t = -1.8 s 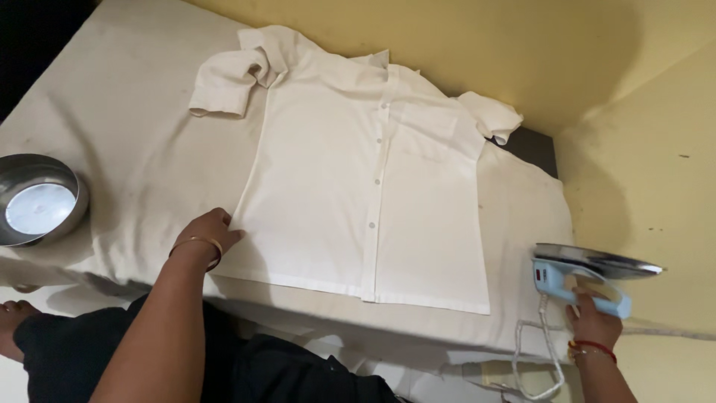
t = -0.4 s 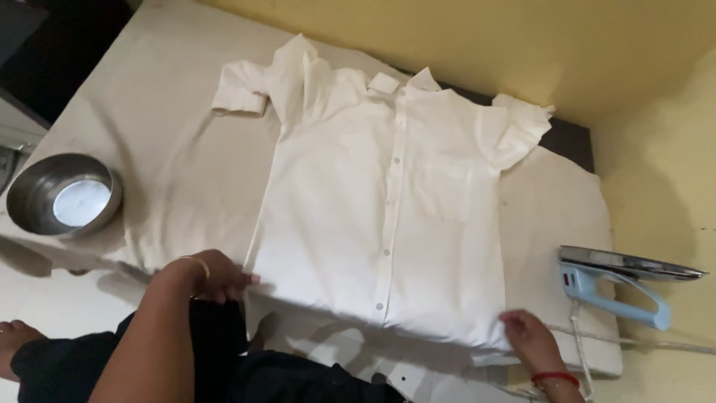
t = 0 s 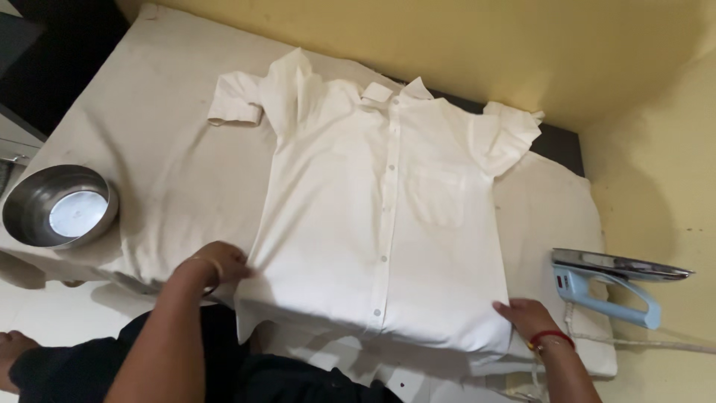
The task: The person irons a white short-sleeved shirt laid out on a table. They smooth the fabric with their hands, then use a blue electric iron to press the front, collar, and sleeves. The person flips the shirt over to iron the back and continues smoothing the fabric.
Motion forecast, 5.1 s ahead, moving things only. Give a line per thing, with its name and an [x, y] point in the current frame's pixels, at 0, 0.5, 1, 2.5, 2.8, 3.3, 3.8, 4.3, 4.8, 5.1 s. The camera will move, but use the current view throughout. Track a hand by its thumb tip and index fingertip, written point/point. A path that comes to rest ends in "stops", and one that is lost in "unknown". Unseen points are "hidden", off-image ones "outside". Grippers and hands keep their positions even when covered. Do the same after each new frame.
white short-sleeved shirt: [378, 210] [376, 224] [376, 227] [372, 220] [373, 213] [369, 202] [369, 202] [388, 168] [372, 189] [378, 181]
blue electric iron: [607, 285] [607, 285] [607, 285] [420, 251] [328, 265] [342, 202] [342, 182] [354, 163] [337, 178] [333, 156]
left hand: [249, 276]/[241, 269] [236, 306]/[233, 295] [234, 306]/[222, 299] [255, 198]/[253, 212] [253, 186]/[255, 198] [265, 177]/[241, 173] [360, 105]/[344, 93] [377, 73]/[380, 67] [306, 114]/[302, 101] [305, 98]/[295, 92]
right hand: [495, 305]/[505, 318] [498, 348]/[511, 353] [497, 355]/[516, 358] [455, 227]/[433, 228] [345, 227]/[335, 235] [362, 159]/[352, 169] [360, 146]/[351, 160] [366, 127]/[358, 140] [342, 147]/[336, 161] [337, 121]/[334, 138]

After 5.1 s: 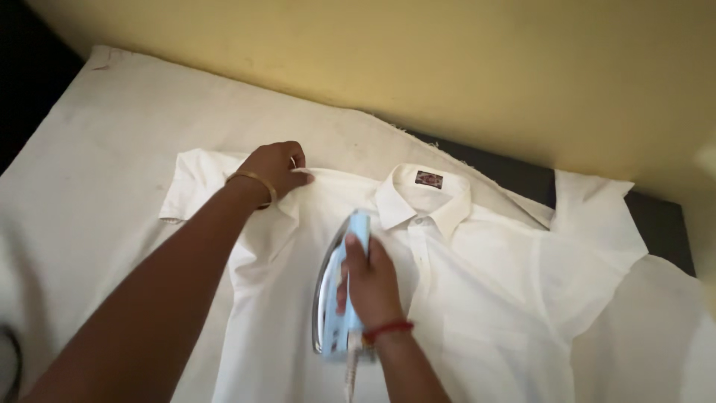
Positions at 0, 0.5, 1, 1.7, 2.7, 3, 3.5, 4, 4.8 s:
white short-sleeved shirt: [408, 308] [408, 312] [391, 307] [395, 303] [396, 307] [387, 313] [406, 304] [403, 291] [405, 307]
blue electric iron: [345, 285] [353, 269] [364, 206] [329, 301] [375, 267] [354, 323] [338, 318] [363, 211] [314, 235]
left hand: [310, 181]/[297, 170] [383, 247]/[342, 239] [379, 192]/[355, 177] [365, 299]/[332, 247] [404, 262]/[392, 209] [381, 337]/[364, 279] [342, 195]/[336, 164] [316, 188]/[303, 177] [199, 285]/[194, 276]
right hand: [351, 237]/[346, 256] [388, 172]/[397, 172] [409, 167]/[411, 165] [373, 185]/[380, 178] [404, 148]/[405, 152] [455, 240]/[438, 244] [342, 272]/[366, 246] [370, 152]/[377, 149] [309, 167]/[323, 160]

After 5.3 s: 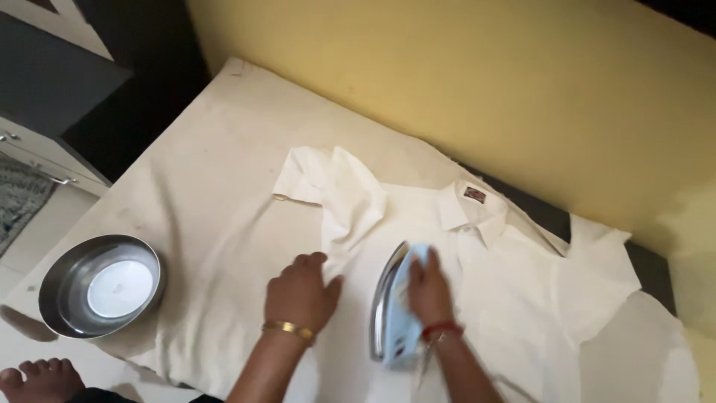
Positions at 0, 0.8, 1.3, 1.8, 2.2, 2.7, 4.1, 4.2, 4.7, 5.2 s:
blue electric iron: [398, 302] [431, 325] [413, 334] outside outside outside [512, 315] [512, 311] outside [500, 315]
left hand: [339, 281]/[321, 263] [344, 285]/[323, 266] [330, 291]/[314, 281] [327, 324]/[309, 316] [322, 314]/[313, 308] outside outside outside outside [417, 397]/[410, 346]
right hand: [415, 261]/[425, 253] [460, 279]/[455, 280] [433, 292]/[443, 280] outside outside/[524, 399] outside/[471, 398] [501, 300]/[500, 290] [502, 292]/[504, 284] outside/[534, 382] [512, 272]/[526, 258]

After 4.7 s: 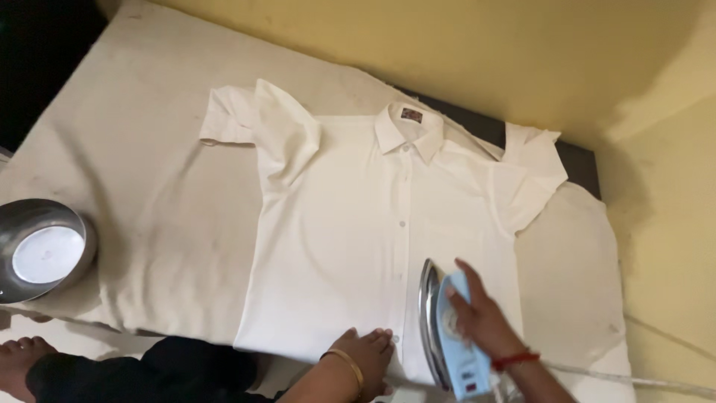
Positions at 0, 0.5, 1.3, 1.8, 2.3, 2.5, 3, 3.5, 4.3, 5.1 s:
white short-sleeved shirt: [392, 241] [392, 241] [392, 241] [392, 241] [382, 251] [382, 251] [384, 247] [384, 247] [370, 242] [380, 232]
blue electric iron: [453, 330] [428, 216] [506, 336] [446, 312] [453, 306] [459, 310] [492, 303] [491, 298] [444, 252] [471, 256]
left hand: [388, 394]/[391, 346] [359, 302]/[348, 262] [297, 257]/[266, 227] [462, 321]/[427, 295] [476, 327]/[451, 304] [481, 330]/[458, 305] [517, 317]/[496, 302] [515, 313]/[500, 263] [461, 266]/[458, 216] [485, 255]/[472, 239]
right hand: [447, 291]/[461, 265] [432, 175]/[445, 160] [527, 294]/[538, 284] [523, 250]/[524, 252] [496, 253]/[494, 258] [503, 252]/[499, 248] [541, 254]/[546, 247] [544, 254]/[544, 249] [489, 184]/[495, 167] [486, 222]/[490, 211]

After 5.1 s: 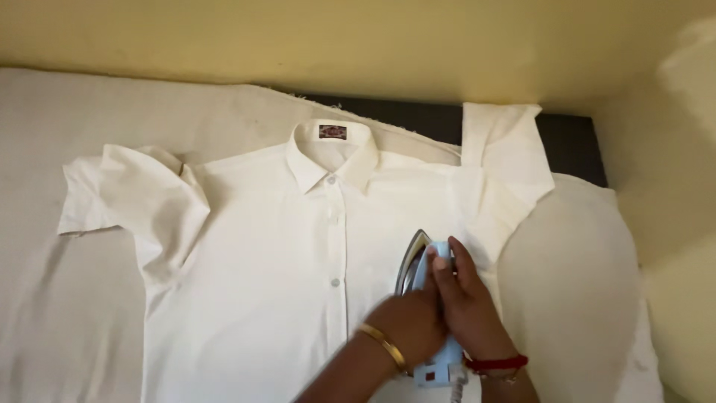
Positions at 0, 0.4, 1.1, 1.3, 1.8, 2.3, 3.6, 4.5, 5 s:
blue electric iron: [431, 308] [415, 268] [392, 221] [386, 194] [375, 196] [376, 201] [383, 204] stops
left hand: [446, 308]/[431, 283] [382, 158]/[347, 180] [379, 136]/[367, 155] [379, 136]/[376, 133] [403, 252]/[373, 198] [410, 228]/[383, 169] [408, 241]/[390, 175] stops
right hand: [443, 261]/[451, 240] [428, 213]/[452, 201] [414, 162]/[424, 151] [393, 134]/[399, 124] [391, 136]/[387, 143] [422, 177]/[427, 174] [430, 169]/[441, 174] [436, 168]/[438, 167] [437, 180]/[437, 181]

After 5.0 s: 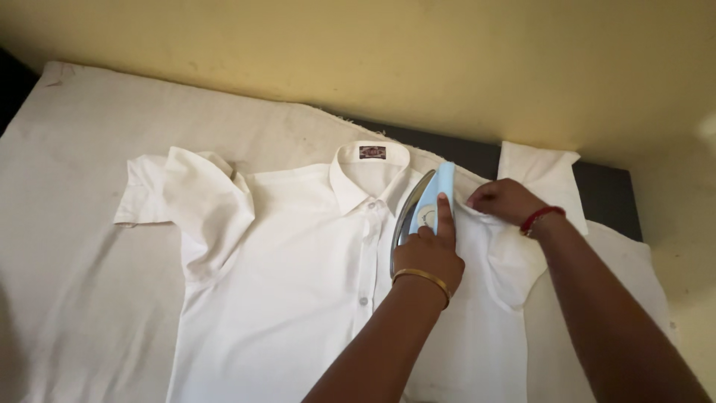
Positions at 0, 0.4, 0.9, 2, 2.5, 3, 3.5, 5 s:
blue electric iron: [425, 224] [426, 225] [436, 229] [438, 231] [443, 215] [396, 345] [426, 290] [424, 377]
left hand: [447, 260]/[436, 197] [448, 259]/[436, 196] [455, 264]/[451, 199] [418, 242]/[441, 196] [441, 219]/[444, 181] [396, 369]/[364, 330] [435, 308]/[423, 267] [285, 362]/[294, 341]
right hand: [472, 208]/[472, 209] [470, 217]/[473, 216] [494, 195]/[488, 195] [548, 274]/[561, 262] [546, 275]/[556, 263] [544, 271]/[554, 259] [549, 268]/[555, 255] [435, 344]/[453, 302]

